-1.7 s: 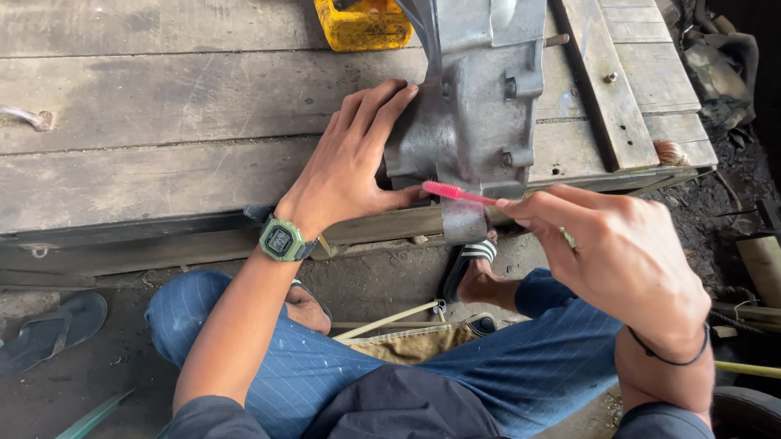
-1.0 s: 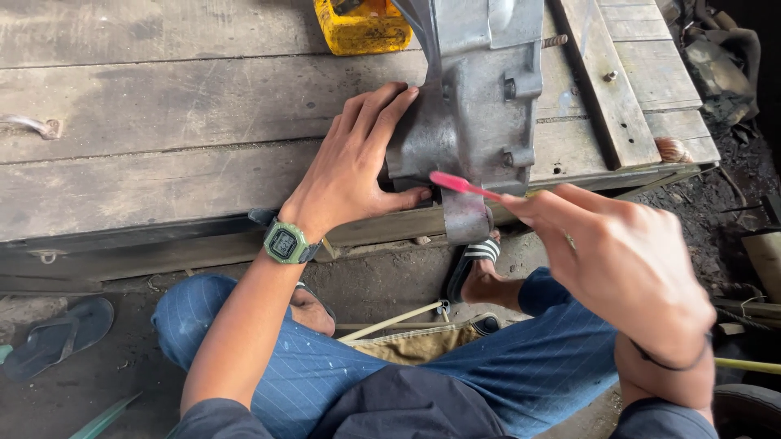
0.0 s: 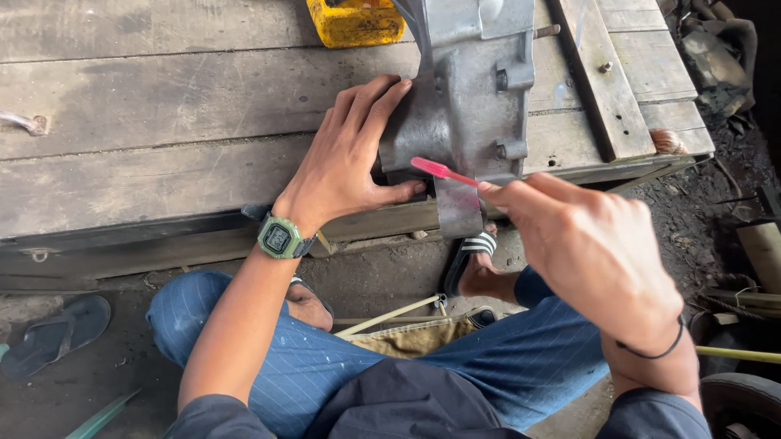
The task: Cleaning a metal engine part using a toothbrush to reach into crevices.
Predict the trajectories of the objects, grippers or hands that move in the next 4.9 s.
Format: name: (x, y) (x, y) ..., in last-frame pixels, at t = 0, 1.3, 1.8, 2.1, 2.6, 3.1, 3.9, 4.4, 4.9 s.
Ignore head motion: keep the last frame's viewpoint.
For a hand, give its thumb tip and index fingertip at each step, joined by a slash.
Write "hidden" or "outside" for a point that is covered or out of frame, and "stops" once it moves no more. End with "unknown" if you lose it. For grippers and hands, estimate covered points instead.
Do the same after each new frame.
pink toothbrush: (476, 184) (493, 196) (502, 202) (510, 206) (475, 195) (501, 203) (493, 186) (519, 212) (445, 275)
left hand: (428, 187)/(406, 86) (428, 182)/(407, 84) (424, 179)/(405, 86) (425, 179)/(405, 86) (424, 180)/(405, 86) (426, 179)/(406, 86) (414, 207)/(404, 86) (420, 210)/(403, 87) (398, 150)/(385, 83)
right hand: (508, 203)/(491, 200) (531, 230)/(500, 198) (548, 250)/(510, 206) (555, 248)/(523, 212) (507, 249)/(482, 197) (556, 242)/(515, 210) (521, 214)/(511, 200) (561, 237)/(532, 221) (445, 285)/(445, 277)

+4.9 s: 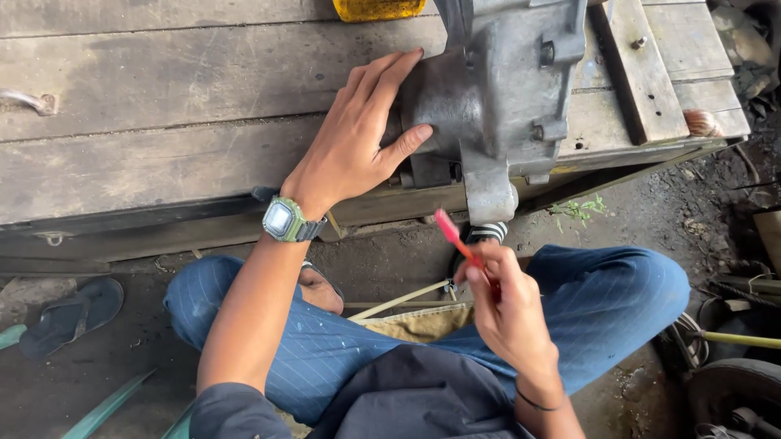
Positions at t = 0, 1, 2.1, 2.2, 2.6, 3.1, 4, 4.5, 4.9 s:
pink toothbrush: (472, 259) (458, 213) (466, 206) (438, 217) (461, 208) (436, 222) (422, 212) (453, 213) (441, 202)
right hand: (473, 270)/(472, 261) (465, 226)/(458, 209) (473, 217)/(462, 210) (446, 231)/(436, 218) (465, 219)/(458, 207) (441, 235)/(434, 220) (426, 230)/(412, 227) (453, 214)/(445, 226) (442, 205)/(434, 208)

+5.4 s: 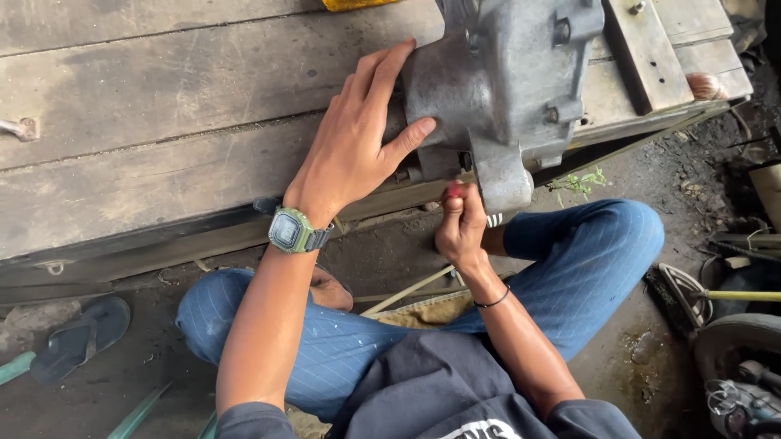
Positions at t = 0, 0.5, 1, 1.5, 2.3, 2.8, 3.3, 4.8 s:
pink toothbrush: (455, 193) (435, 199) (431, 199) (458, 193) (543, 187) (452, 156) (479, 156) (557, 175)
left hand: (432, 121)/(410, 48) (432, 122)/(411, 50) (431, 123)/(408, 49) (431, 120)/(410, 49) (403, 112)/(389, 49) (409, 164)/(382, 52) (395, 169)/(387, 54) (468, 159)/(432, 44)
right hand: (455, 199)/(448, 205) (436, 204)/(425, 201) (434, 203)/(429, 207) (456, 201)/(443, 209) (554, 198)/(550, 174) (458, 161)/(483, 163) (494, 165)/(497, 152) (560, 195)/(578, 187)

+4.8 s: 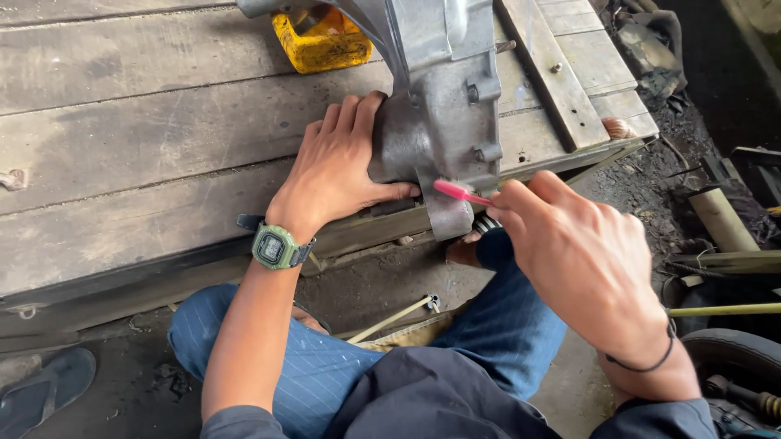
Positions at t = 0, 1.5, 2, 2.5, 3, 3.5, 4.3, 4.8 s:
pink toothbrush: (487, 202) (462, 198) (447, 181) (461, 204) (463, 199) (450, 184) (450, 185) (457, 198)
right hand: (490, 219)/(505, 212) (467, 211)/(477, 206) (452, 191)/(469, 195) (463, 225)/(482, 218) (466, 216)/(483, 214) (453, 194)/(478, 202) (453, 193)/(476, 203) (459, 208)/(480, 212)

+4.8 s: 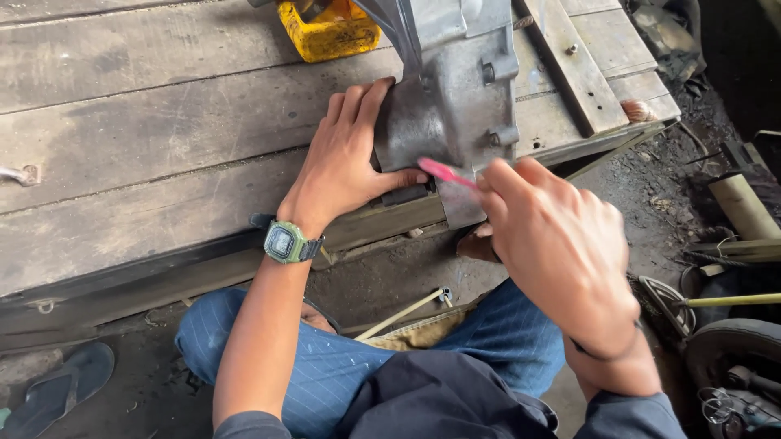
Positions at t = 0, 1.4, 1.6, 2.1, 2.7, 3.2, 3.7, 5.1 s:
pink toothbrush: (473, 185) (467, 180) (441, 155) (456, 176) (476, 172) (476, 158) (511, 178) (580, 118)
right hand: (476, 196)/(497, 200) (518, 242)/(475, 180) (497, 212)/(449, 156) (518, 222)/(464, 171) (538, 210)/(483, 168) (541, 196)/(487, 154) (517, 183)/(513, 192) (599, 110)/(601, 107)

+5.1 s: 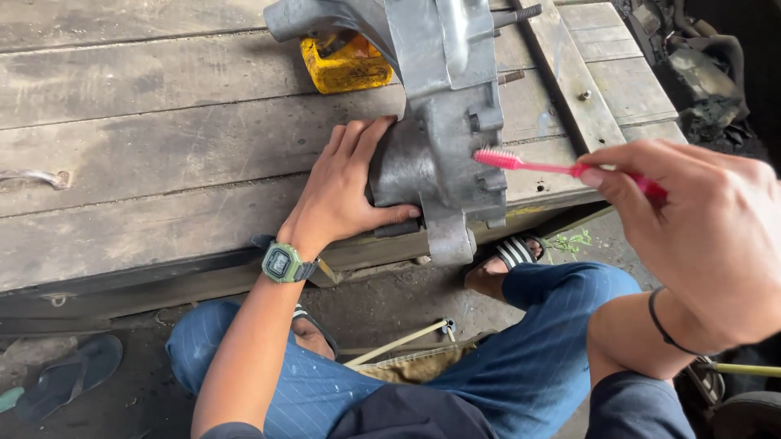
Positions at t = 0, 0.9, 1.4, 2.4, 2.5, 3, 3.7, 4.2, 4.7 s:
pink toothbrush: (567, 171) (558, 149) (572, 141) (537, 124) (565, 107) (536, 128) (557, 118) (561, 128) (516, 130)
right hand: (587, 165)/(590, 162) (564, 141)/(610, 134) (603, 133)/(682, 52) (559, 96)/(584, 83) (651, 55)/(671, 45) (572, 89)/(560, 78) (612, 64)/(620, 52) (623, 76)/(633, 66) (533, 89)/(543, 89)

